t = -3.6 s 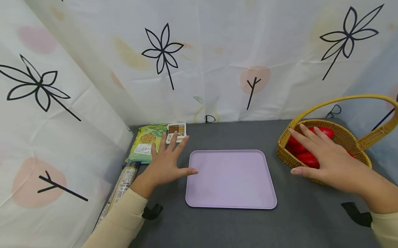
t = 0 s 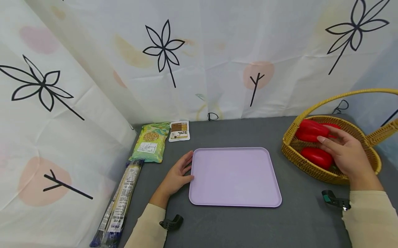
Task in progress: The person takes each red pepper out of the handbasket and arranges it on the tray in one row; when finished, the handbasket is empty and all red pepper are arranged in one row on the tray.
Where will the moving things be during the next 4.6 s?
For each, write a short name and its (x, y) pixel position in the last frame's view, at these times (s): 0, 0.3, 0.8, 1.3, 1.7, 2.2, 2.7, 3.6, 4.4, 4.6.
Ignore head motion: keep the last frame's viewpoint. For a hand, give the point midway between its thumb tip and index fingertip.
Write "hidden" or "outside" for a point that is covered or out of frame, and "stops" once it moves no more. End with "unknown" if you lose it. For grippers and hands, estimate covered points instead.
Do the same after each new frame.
red bell pepper: (312, 131) (312, 132) (307, 133) (307, 130) (311, 133) (314, 136) (284, 143) (224, 156) (206, 152) (204, 151)
right hand: (320, 132) (322, 129) (312, 132) (303, 125) (311, 127) (315, 131) (285, 141) (224, 156) (205, 152) (202, 152)

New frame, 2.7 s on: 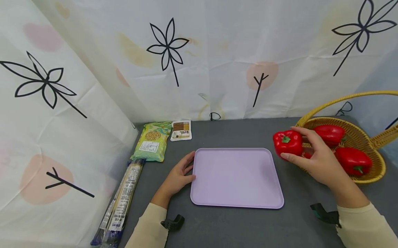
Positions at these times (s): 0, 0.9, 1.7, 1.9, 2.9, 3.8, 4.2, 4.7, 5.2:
red bell pepper: (288, 144) (227, 156) (208, 152) (206, 151) (201, 149) stops
right hand: (289, 142) (227, 156) (208, 152) (205, 152) (201, 148) (238, 140) (266, 139) (318, 137) (346, 139)

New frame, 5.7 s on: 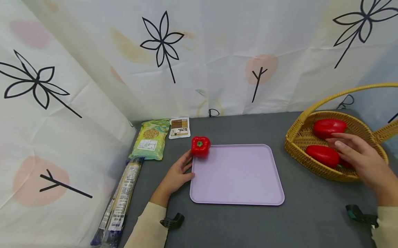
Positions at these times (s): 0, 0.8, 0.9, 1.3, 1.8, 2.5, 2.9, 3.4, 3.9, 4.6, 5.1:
red bell pepper: (323, 156) (318, 152) (316, 150) (326, 148) (331, 145) (308, 147) (285, 151) (256, 156) (238, 154) (223, 150) (219, 148)
right hand: (333, 141) (319, 151) (320, 151) (327, 145) (335, 142) (310, 147) (284, 152) (256, 157) (236, 154) (220, 151) (215, 147)

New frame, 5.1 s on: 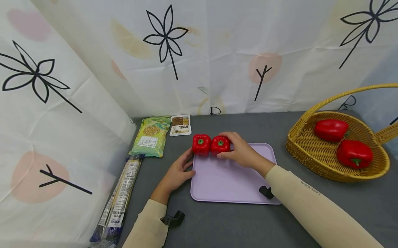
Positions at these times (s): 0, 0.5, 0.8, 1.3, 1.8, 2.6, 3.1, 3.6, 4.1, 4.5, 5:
red bell pepper: (354, 154) (354, 154) (354, 154) (354, 154) (354, 154) (354, 154) (354, 154) (348, 155) (337, 156) (334, 156) (344, 145)
right hand: (217, 146) (219, 144) (222, 140) (238, 135) (273, 134) (343, 133) (380, 130) (353, 133) (333, 149) (329, 151) (342, 142)

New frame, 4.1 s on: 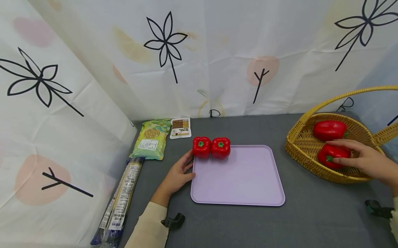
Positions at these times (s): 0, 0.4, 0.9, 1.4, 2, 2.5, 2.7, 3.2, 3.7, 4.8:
red bell pepper: (334, 156) (331, 156) (340, 145) (340, 142) (329, 140) (300, 146) (288, 148) (264, 150) (250, 149) (241, 147)
right hand: (332, 150) (328, 152) (340, 143) (341, 139) (329, 139) (301, 147) (289, 150) (265, 152) (251, 151) (241, 147)

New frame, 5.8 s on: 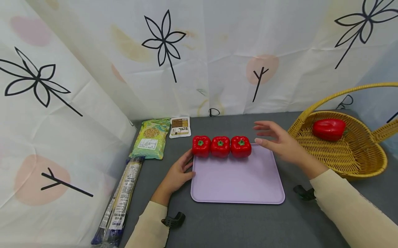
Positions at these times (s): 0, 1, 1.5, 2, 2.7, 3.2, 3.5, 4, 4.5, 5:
right hand: (256, 133) (314, 121) (339, 121) (352, 113) (338, 121) (332, 130) (328, 132) (333, 127) stops

